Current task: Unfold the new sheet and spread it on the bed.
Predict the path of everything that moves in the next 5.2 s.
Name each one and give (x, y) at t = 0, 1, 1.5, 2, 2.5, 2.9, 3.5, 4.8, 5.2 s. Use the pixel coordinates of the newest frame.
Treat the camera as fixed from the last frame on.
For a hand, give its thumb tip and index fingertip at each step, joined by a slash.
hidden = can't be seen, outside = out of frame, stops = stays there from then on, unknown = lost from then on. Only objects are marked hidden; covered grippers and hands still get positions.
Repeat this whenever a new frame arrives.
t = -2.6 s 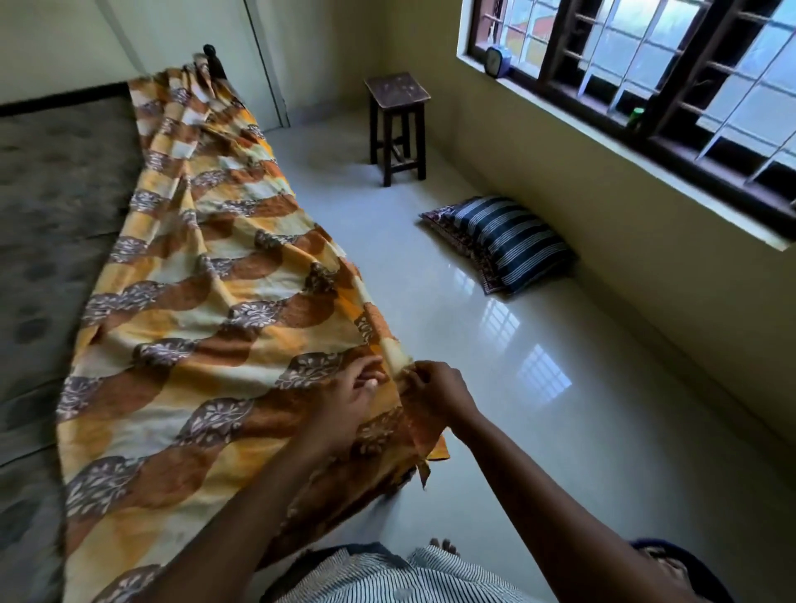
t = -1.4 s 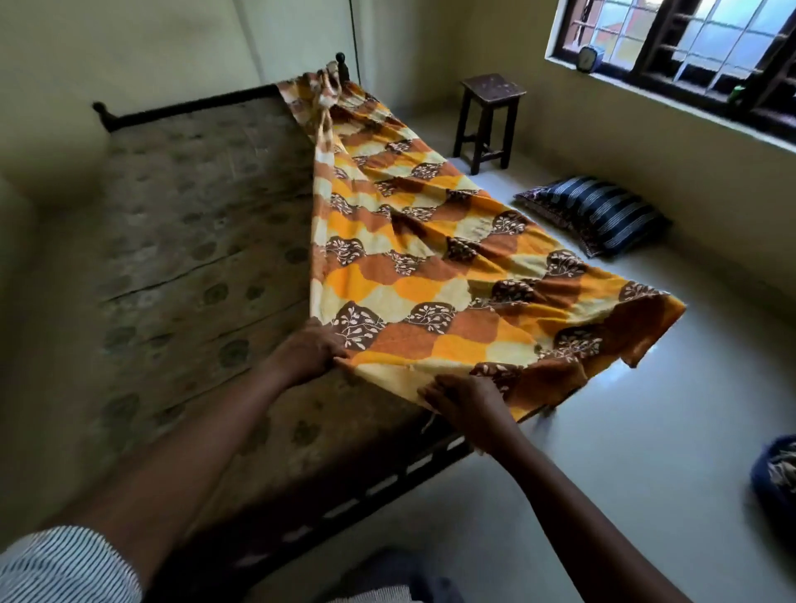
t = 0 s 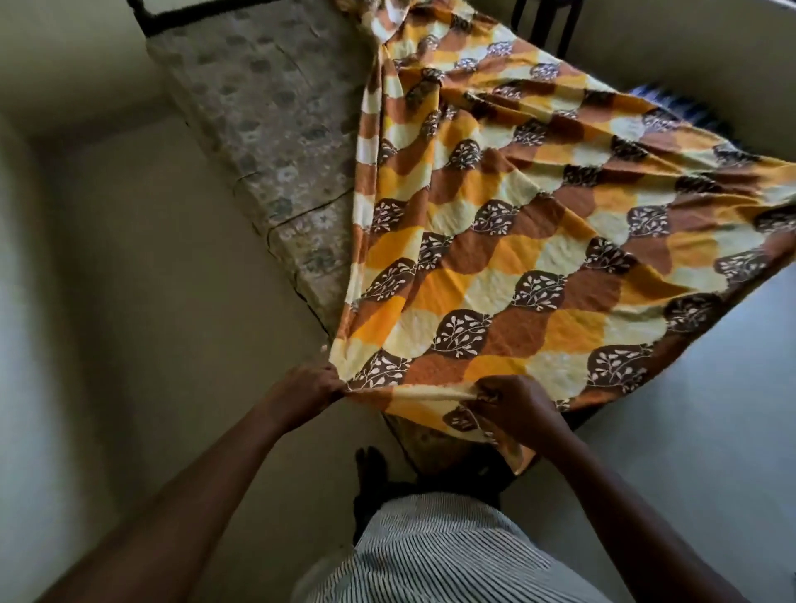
orange and brown patterned bedsheet: (529, 211) (445, 207) (427, 227) (392, 182) (385, 141) (418, 142) (405, 113) (541, 270) (541, 270)
left hand: (339, 401)/(331, 404) (271, 423)/(267, 418) (259, 479)/(271, 476) (267, 376)/(291, 377) (236, 197)/(251, 196) (290, 164)/(303, 167) (303, 156)/(312, 159) (148, 159)/(168, 157) (162, 86)/(174, 85)
right hand: (471, 403)/(470, 392) (350, 557)/(368, 559) outside (272, 422)/(294, 413) (268, 230)/(277, 231) (318, 204)/(335, 210) (288, 178)/(295, 187) (165, 189)/(180, 189) (192, 92)/(202, 94)

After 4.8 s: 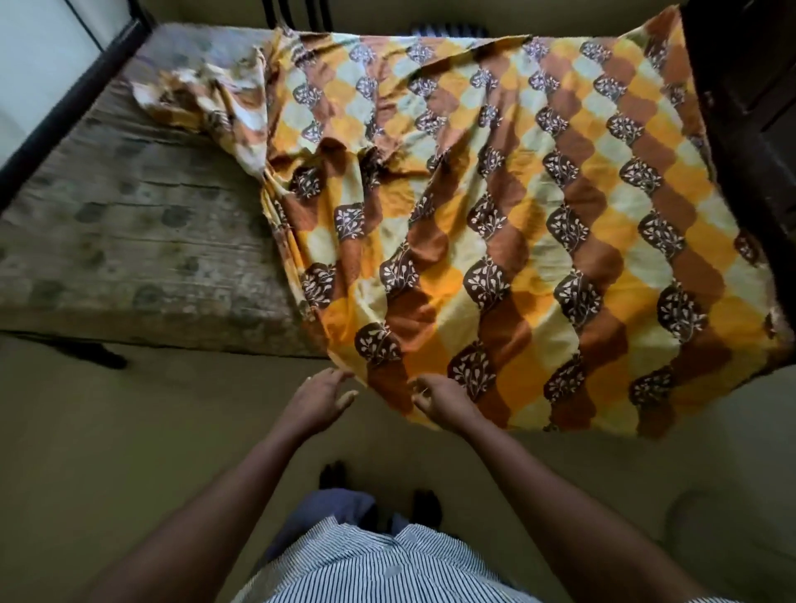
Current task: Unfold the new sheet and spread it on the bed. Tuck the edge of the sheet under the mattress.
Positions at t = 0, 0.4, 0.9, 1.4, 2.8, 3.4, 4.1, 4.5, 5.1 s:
orange and brown patterned bedsheet: (485, 218) (485, 218) (485, 218) (344, 127) (197, 110) (280, 128) (273, 114) (273, 120) (206, 187)
left hand: (351, 385)/(348, 366) (215, 307)/(211, 296) (157, 227)/(146, 217) (187, 181)/(179, 182) (64, 153)/(84, 164) (151, 142)/(157, 143) (167, 116)/(170, 117) (99, 150)/(107, 163) (8, 330)/outside
right hand: (407, 392)/(404, 379) (294, 278)/(293, 272) (238, 152)/(237, 155) (251, 119)/(269, 127) (76, 151)/(80, 150) (203, 142)/(212, 136) (177, 133)/(187, 125) (203, 169)/(200, 162) (115, 314)/(130, 311)

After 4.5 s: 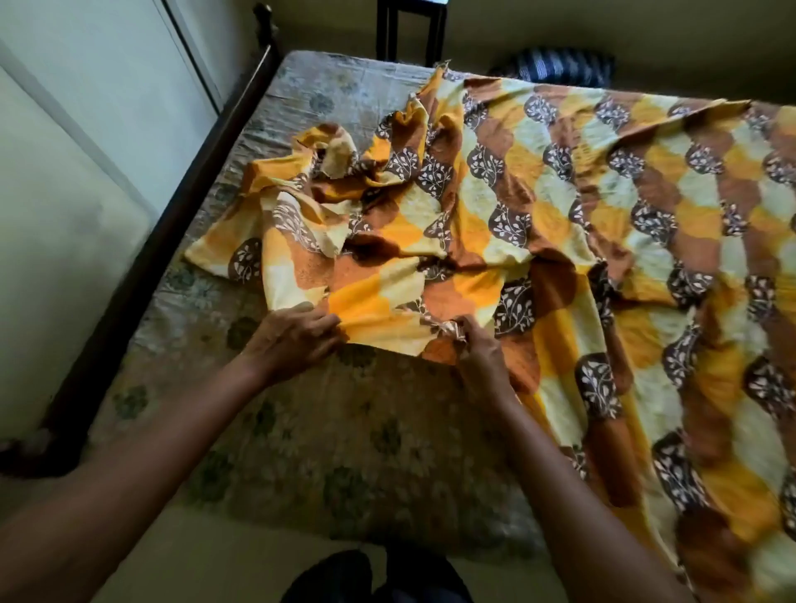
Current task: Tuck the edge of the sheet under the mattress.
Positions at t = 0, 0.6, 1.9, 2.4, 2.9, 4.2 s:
orange and brown patterned bedsheet: (560, 274) (571, 489) (379, 392) (272, 370) (179, 447) (199, 341)
left hand: (345, 335)/(330, 332) outside (156, 578)/(161, 557) (153, 520)/(133, 520) outside/(7, 599) outside
right hand: (455, 340)/(448, 326) outside (214, 492)/(210, 463) (136, 509)/(147, 508) (30, 478)/(31, 472) (77, 422)/(91, 420)

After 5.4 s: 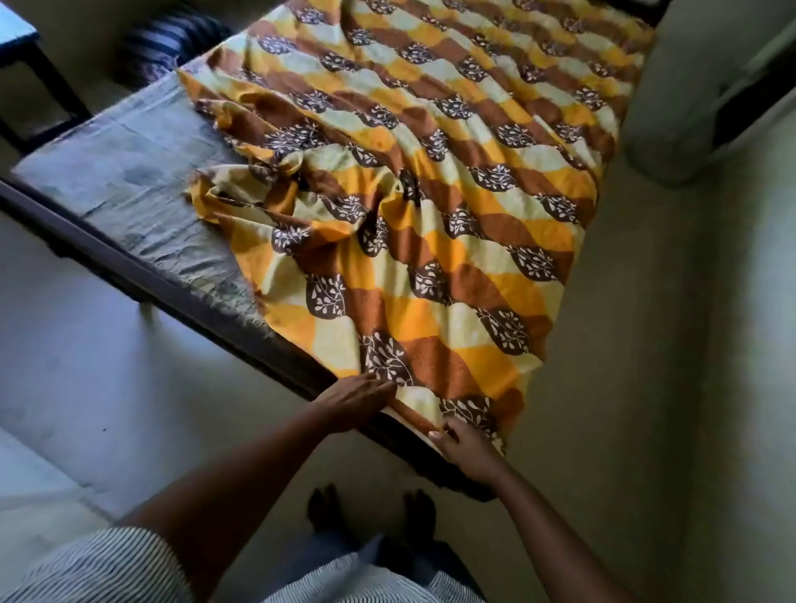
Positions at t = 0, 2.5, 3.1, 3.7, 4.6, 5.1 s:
orange and brown patterned bedsheet: (435, 193) (254, 98) (255, 97) (226, 81) (118, 17) (65, 4)
left hand: (389, 394)/(391, 391) (92, 220)/(117, 222) (66, 205)/(84, 204) (88, 189)/(98, 197) outside outside
right hand: (427, 435)/(431, 434) (148, 246)/(158, 241) (125, 226)/(144, 220) (97, 148)/(102, 153) (12, 83)/(34, 87) outside

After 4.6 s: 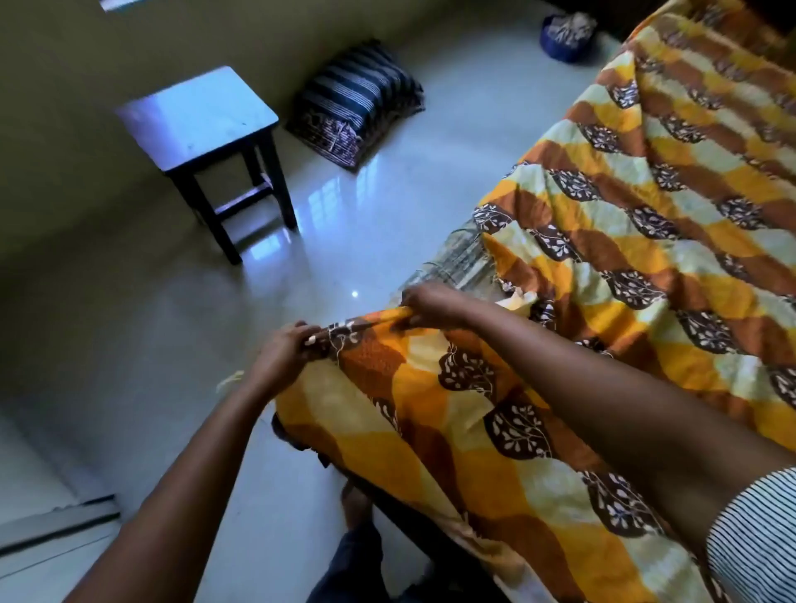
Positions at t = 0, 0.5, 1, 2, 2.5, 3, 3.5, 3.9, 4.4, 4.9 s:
orange and brown patterned bedsheet: (634, 311) (566, 286) (460, 292) (467, 268) (517, 237) (509, 201) (479, 171) (517, 159) (569, 163) (557, 132)
left hand: (319, 349)/(326, 333) (237, 340)/(249, 321) (231, 320)/(234, 322) (274, 316)/(276, 313) (354, 258)/(359, 264) (420, 230)/(415, 247) (360, 219)/(361, 231) (383, 213)/(384, 219) (455, 182)/(454, 198) (476, 172)/(473, 187)
right hand: (398, 328)/(405, 318) (325, 275)/(334, 269) (288, 272)/(300, 262) (324, 274)/(325, 270) (431, 251)/(431, 245) (413, 212)/(411, 215) (370, 195)/(369, 199) (426, 181)/(426, 183) (497, 200)/(501, 204) (477, 161)/(477, 167)

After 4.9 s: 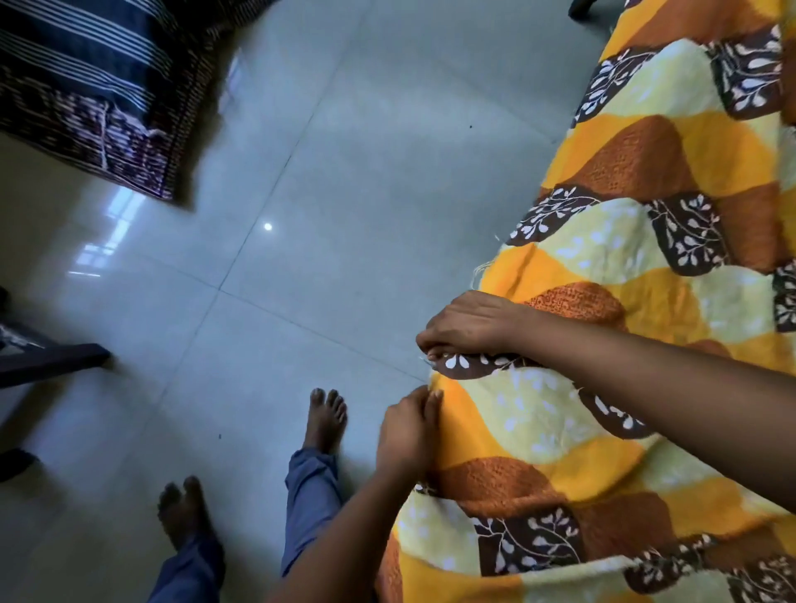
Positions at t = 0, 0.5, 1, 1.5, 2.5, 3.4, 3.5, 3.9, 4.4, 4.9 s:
orange and brown patterned bedsheet: (634, 323) (554, 292) (710, 211) outside outside outside outside outside outside outside
left hand: (432, 381)/(429, 400) (325, 298)/(323, 319) (414, 279)/(408, 270) (532, 78)/(519, 91) (528, 28)/(526, 50) outside outside outside outside outside
right hand: (429, 339)/(429, 342) (344, 247)/(345, 252) (485, 214)/(474, 208) (626, 48)/(608, 55) outside outside outside outside outside outside

